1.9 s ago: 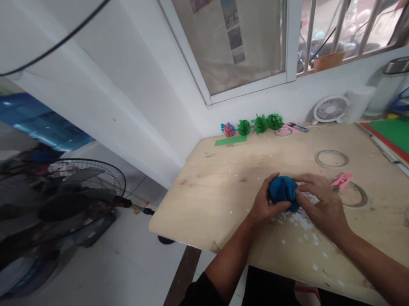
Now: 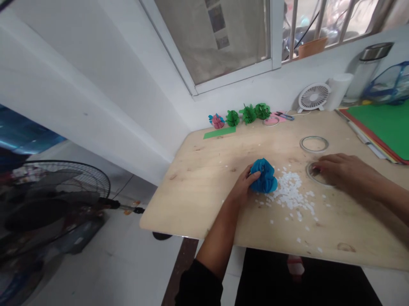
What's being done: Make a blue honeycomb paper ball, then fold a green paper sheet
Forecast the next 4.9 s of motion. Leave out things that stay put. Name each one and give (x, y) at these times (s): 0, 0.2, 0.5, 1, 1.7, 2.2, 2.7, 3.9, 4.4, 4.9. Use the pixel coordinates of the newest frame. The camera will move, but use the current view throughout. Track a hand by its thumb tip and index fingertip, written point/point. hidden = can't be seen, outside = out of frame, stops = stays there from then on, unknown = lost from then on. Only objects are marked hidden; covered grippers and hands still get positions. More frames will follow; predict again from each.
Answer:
pink thread snips: hidden hidden hidden (355, 146) (349, 151) (335, 157) (337, 161) (343, 160) (344, 161) (350, 156)
white tape roll: (319, 173) (319, 173) (319, 173) (325, 174) (313, 166) (306, 163) (311, 165) stops
left hand: (261, 173)/(261, 165) (265, 173)/(261, 165) (264, 170)/(257, 160) (330, 190)/(327, 188) (313, 181)/(312, 180) (309, 179)/(309, 177) (314, 181)/(312, 181) (315, 183)/(312, 182) (317, 179)/(313, 184) (317, 178)/(312, 183)
right hand: (319, 152)/(319, 157) (316, 162)/(317, 164) (325, 165)/(322, 164) (351, 148)/(349, 156) (348, 146)/(336, 157) (333, 158)/(327, 166) (324, 164)/(320, 166) (327, 161)/(324, 165) (328, 162)/(326, 167) (336, 158)/(331, 161)

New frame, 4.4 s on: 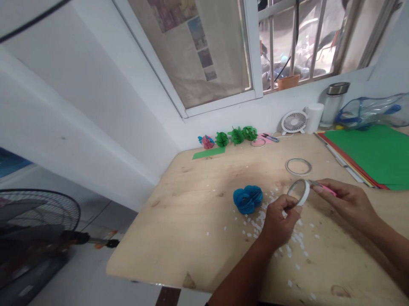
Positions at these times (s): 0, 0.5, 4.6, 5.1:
pink thread snips: (325, 189) (329, 184) hidden (310, 202)
white tape roll: (297, 195) (297, 195) (284, 200) (284, 201)
left hand: (302, 208)/(299, 212) (302, 207)/(299, 212) (294, 195)/(291, 196) (292, 196)/(290, 196)

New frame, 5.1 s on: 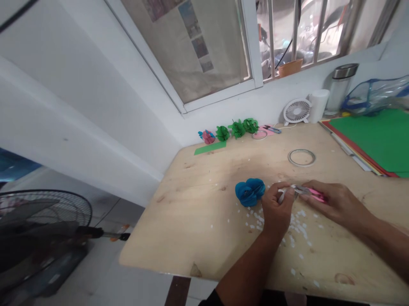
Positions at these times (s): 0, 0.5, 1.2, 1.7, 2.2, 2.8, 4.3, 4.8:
pink thread snips: (313, 193) (312, 193) (315, 194) (313, 194) (311, 194) (311, 194) (310, 191) (306, 186)

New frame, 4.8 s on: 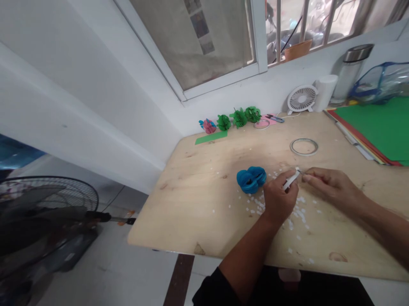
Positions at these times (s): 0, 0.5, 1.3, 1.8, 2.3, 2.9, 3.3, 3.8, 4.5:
pink thread snips: (307, 174) (323, 168) (334, 170) (367, 160) (340, 165) (313, 171) (278, 189) (277, 196) (280, 188)
white tape roll: (291, 180) (293, 182) (299, 183) (314, 170) (332, 177) (325, 176) stops
small piece of white tape: hidden hidden (316, 174) (340, 161) (318, 168) (296, 175) (265, 192) (264, 199) (264, 199)
left hand: (294, 182)/(297, 173) (296, 182)/(299, 174) (303, 185)/(306, 176) (321, 171)/(319, 167) (335, 186)/(335, 175) (274, 189)/(279, 185) (266, 199)/(267, 195) (264, 203)/(266, 201) (262, 199)/(261, 203)
right hand: (301, 179)/(304, 187) (310, 171)/(310, 175) (313, 177)/(321, 182) (337, 166)/(344, 171) unknown

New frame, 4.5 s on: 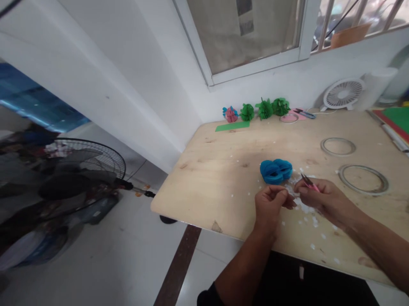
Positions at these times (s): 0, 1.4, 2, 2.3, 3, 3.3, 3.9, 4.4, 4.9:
pink thread snips: (311, 184) (312, 188) (314, 182) (313, 182) (302, 177) (294, 181) (294, 185) (292, 187) (289, 191)
small piece of white tape: (292, 192) (298, 197) hidden hidden (288, 183) (283, 183) hidden hidden hidden
left hand: (291, 192)/(288, 196) (302, 199)/(295, 201) (267, 175)/(266, 170) (269, 176)/(271, 176) (274, 179)/(277, 181) (274, 180)/(277, 182) (274, 179)/(275, 181) stops
right hand: (296, 190)/(298, 199) (294, 196)/(301, 201) (298, 187)/(302, 192) (295, 187)/(301, 191) (286, 181)/(295, 188) (284, 183)/(292, 192) (287, 183)/(287, 185) (287, 186)/(287, 186) (281, 191)/(284, 196)

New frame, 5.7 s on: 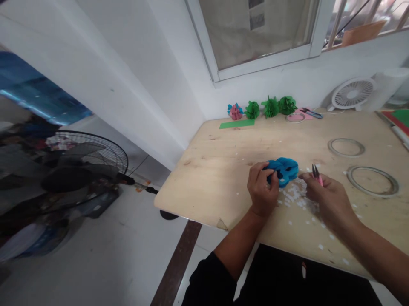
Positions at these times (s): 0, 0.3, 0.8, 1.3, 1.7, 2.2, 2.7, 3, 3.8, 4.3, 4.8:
blue honeycomb paper ball: (282, 171) (285, 168) (298, 165) (299, 169) (297, 168) (298, 166) (296, 166) (302, 167) (309, 167) stops
pink thread snips: (318, 177) (319, 173) (334, 165) (352, 158) (356, 156) (360, 161) stops
left hand: (273, 173)/(275, 174) (272, 170)/(274, 171) (283, 166)/(282, 167) (284, 166)/(282, 167) (282, 166)/(280, 167) (282, 167)/(282, 168) (286, 169)/(287, 169) (290, 171)/(292, 167) (309, 181)/(310, 180) (311, 184)/(311, 183) (312, 184)/(311, 182)
right hand: (299, 174)/(303, 183) (301, 169)/(311, 184) (310, 163)/(310, 165) (349, 162)/(347, 158) (345, 157)/(355, 156) (318, 164)/(322, 148) (309, 156)/(306, 149) (313, 155)/(310, 150) (318, 154)/(315, 147) (315, 155)/(313, 147) (315, 156)/(314, 147)

